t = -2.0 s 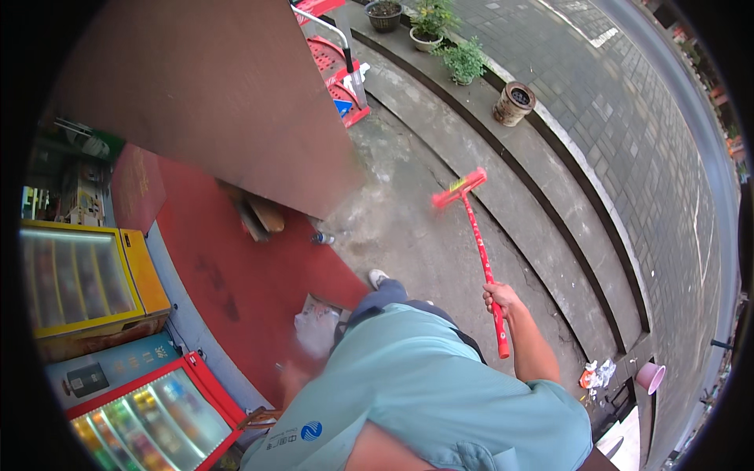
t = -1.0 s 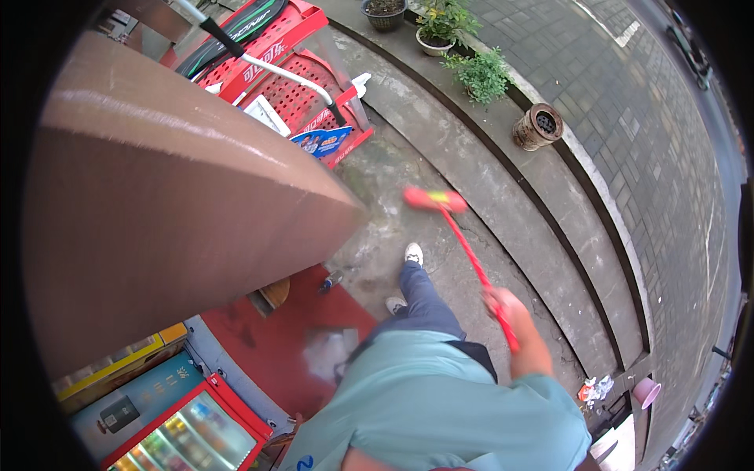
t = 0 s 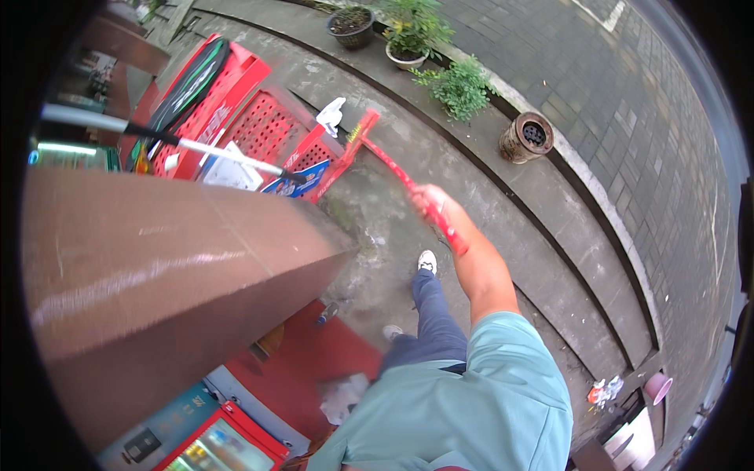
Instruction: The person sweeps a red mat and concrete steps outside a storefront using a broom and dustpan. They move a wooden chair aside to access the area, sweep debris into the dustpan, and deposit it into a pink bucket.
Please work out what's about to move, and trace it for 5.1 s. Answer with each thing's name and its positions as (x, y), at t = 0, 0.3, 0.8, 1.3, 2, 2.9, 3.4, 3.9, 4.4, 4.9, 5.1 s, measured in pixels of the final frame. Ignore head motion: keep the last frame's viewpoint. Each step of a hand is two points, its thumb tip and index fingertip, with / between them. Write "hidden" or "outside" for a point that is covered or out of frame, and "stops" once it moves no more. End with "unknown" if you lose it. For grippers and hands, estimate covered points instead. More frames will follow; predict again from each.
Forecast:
red broom: (396, 171) (510, 239) (557, 341) (478, 332) (542, 346) (618, 370) (600, 248) (657, 304) (614, 225) (570, 123) (546, 132)
long-handled metal dustpan with a white plastic bag in it: (343, 398) (348, 388) (351, 364) (354, 385) (393, 350) (446, 272) (462, 226) (476, 197) (466, 171) (457, 146) (459, 139)
left hand: (316, 409)/(317, 415) (321, 403)/(322, 409) (327, 419)/(328, 423) (330, 419)/(329, 422) (361, 402)/(360, 406) (407, 309)/(401, 319) (423, 264)/(417, 274) (440, 223)/(434, 232) (444, 193)/(433, 201) (452, 167)/(440, 170) (456, 157)/(445, 160)
right hand: (418, 192)/(419, 198) (532, 268)/(538, 276) (555, 365)/(556, 376) (487, 359)/(490, 366) (539, 374)/(547, 383) (602, 401)/(605, 403) (617, 296)/(622, 302) (659, 352)/(662, 353) (673, 307)/(671, 306) (609, 193)/(610, 194) (578, 202)/(579, 203)

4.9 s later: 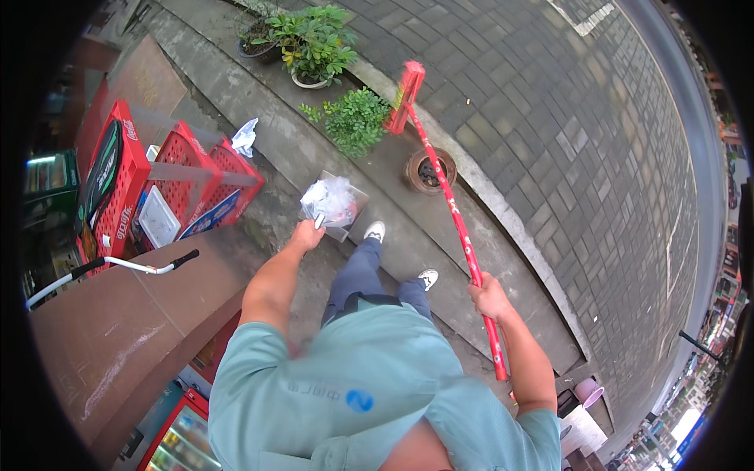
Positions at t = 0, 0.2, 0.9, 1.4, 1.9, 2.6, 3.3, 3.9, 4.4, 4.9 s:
red broom: (449, 198) (431, 192) (429, 202) (424, 199) (408, 251) (402, 300) (419, 347) (362, 283) (459, 408) (475, 350)
long-handled metal dustpan with a white plastic bag in it: (333, 204) (337, 194) (340, 184) (345, 191) (342, 195) (332, 232) (289, 272) (286, 267) (317, 257) (411, 292)
left hand: (325, 229)/(316, 228) (330, 217)/(322, 217) (342, 211)/(333, 210) (342, 213)/(333, 212) (340, 218)/(334, 216) (308, 258)/(301, 257) (262, 307)/(256, 313) (234, 304)/(229, 307) (261, 276)/(256, 275) (347, 307)/(341, 299)
right hand: (471, 287)/(474, 286) (445, 278)/(449, 276) (439, 292)/(441, 292) (435, 289)/(438, 288) (431, 356)/(433, 356) (412, 354)/(415, 351) (407, 393)/(409, 394) (367, 318)/(372, 326) (437, 417)/(439, 424) (455, 374)/(458, 380)

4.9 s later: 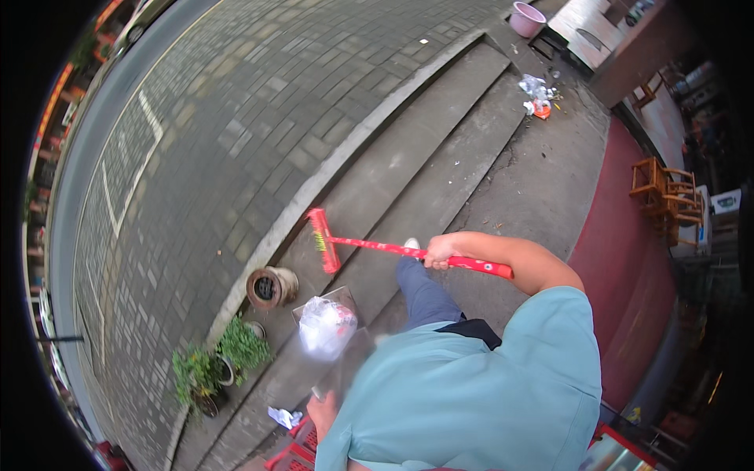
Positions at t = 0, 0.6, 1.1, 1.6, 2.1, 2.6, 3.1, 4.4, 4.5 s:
red broom: (389, 248) (525, 237) (453, 356) (521, 178) (461, 342) (528, 205) (459, 379) (533, 273) (541, 259)
long-handled metal dustpan with a white plastic bag in it: (329, 329) (400, 171) (446, 143) (453, 128) (455, 137) (465, 153) (491, 174) (519, 190) (518, 189)
left hand: (329, 394)/(328, 395) (344, 208)/(336, 216) (385, 118)/(374, 119) (405, 111)/(395, 108) (407, 101)/(398, 99) (433, 100)/(422, 98) (472, 122)/(461, 119) (491, 145)/(482, 147) (491, 145)/(481, 148)
right hand: (430, 265)/(437, 261) (500, 296)/(497, 298) (435, 323)/(437, 329) (503, 189)/(505, 198) (450, 333)/(450, 338) (507, 218)/(508, 227) (441, 369)/(442, 372) (521, 259)/(523, 264) (528, 253)/(530, 259)

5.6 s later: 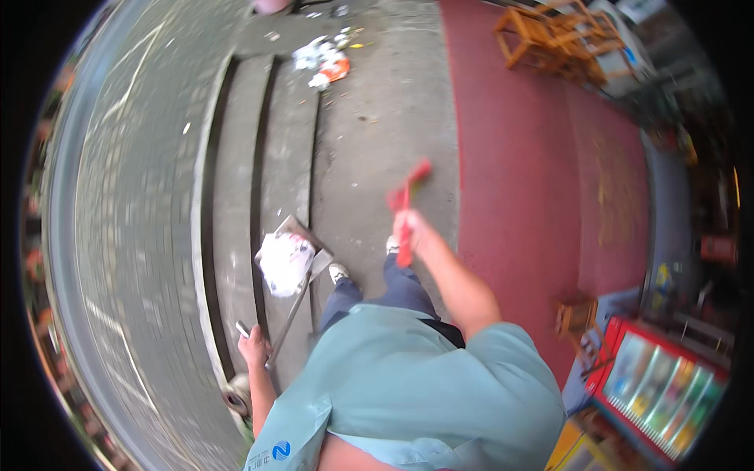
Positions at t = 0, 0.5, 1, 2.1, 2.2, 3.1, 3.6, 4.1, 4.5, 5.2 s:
red broom: (406, 206) (369, 138) (348, 272) (288, 280) (287, 215) (276, 184) (326, 130) (354, 194) (398, 252) (508, 274)
long-handled metal dustpan with a white plastic bag in it: (290, 261) (324, 286) (385, 336) (382, 291) (380, 277) (373, 255) stops
left hand: (253, 322)/(254, 331) (345, 343)/(348, 351) (447, 352)/(454, 358) (396, 316)/(409, 315) (381, 290)/(392, 292) (394, 277)/(396, 283) (520, 229)/(519, 224) (553, 279)/(551, 272) (590, 319)/(592, 309) (589, 339)/(585, 342)
right hand: (399, 215)/(408, 219) (396, 166)/(401, 164) (371, 245)/(371, 238) (299, 257)/(298, 251) (299, 183)/(300, 175) (285, 144)/(285, 140) (334, 115)/(335, 113) (377, 198)/(378, 190) (412, 254)/(419, 244) (499, 273)/(505, 278)

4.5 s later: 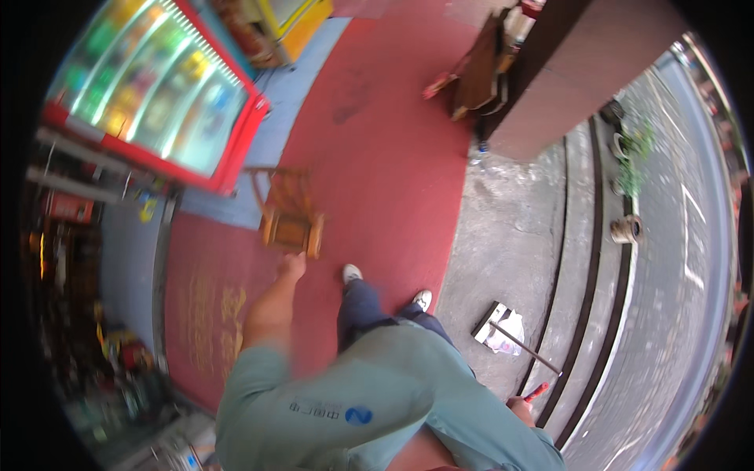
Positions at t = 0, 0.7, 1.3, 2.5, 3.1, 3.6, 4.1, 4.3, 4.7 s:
red broom: (535, 393) (467, 382) (498, 288) (580, 247) (594, 226) (595, 331) (604, 287) (599, 322) (567, 398)
small wooden chair: (289, 217) (291, 217) (342, 173) (525, 179) (500, 177) (501, 168) stops
left hand: (304, 252)/(296, 260) (281, 193)/(285, 188) (322, 170)/(324, 166) (557, 153)/(555, 150) (537, 142)/(535, 138) (545, 185)/(543, 186) (575, 188)/(572, 188) (576, 199)/(573, 197) (610, 223)/(608, 222)
right hand: (522, 386)/(517, 394) (486, 393)/(483, 390) (488, 313)/(483, 309) (569, 261)/(569, 265) (592, 246)/(589, 248) (586, 328)/(584, 328) (591, 299)/(593, 304) (588, 330)/(589, 334) (561, 384)/(559, 383)

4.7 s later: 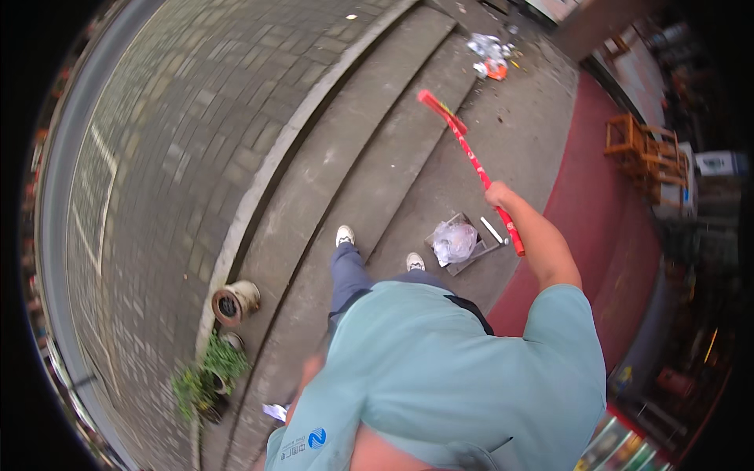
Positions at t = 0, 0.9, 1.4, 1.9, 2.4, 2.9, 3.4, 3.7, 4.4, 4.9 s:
red broom: (474, 161) (484, 384) (491, 368) (533, 228) (579, 239) (537, 182) (490, 234) (531, 157) (518, 163) (531, 93)
long-handled metal dustpan with a white plastic bag in it: (457, 244) (455, 243) (450, 240) (432, 170) (395, 162) (378, 266) (390, 356) (390, 352) (385, 266) (404, 225)
left hand: (323, 360)/(322, 359) (476, 221)/(468, 228) (466, 202)/(468, 214) (453, 178)/(450, 185) (414, 188)/(411, 198) (416, 330)/(421, 338) (419, 414)/(427, 415) (416, 414)/(426, 415) (440, 340)/(454, 341) (488, 284)/(500, 288)
right hand: (487, 200)/(489, 204) (471, 396)/(473, 402) (482, 378)/(479, 384) (527, 232)/(529, 241) (568, 248)/(574, 250) (555, 218)/(558, 221) (519, 236)/(526, 233) (537, 179)/(541, 180) (543, 172)/(548, 170) (559, 109)/(565, 109)

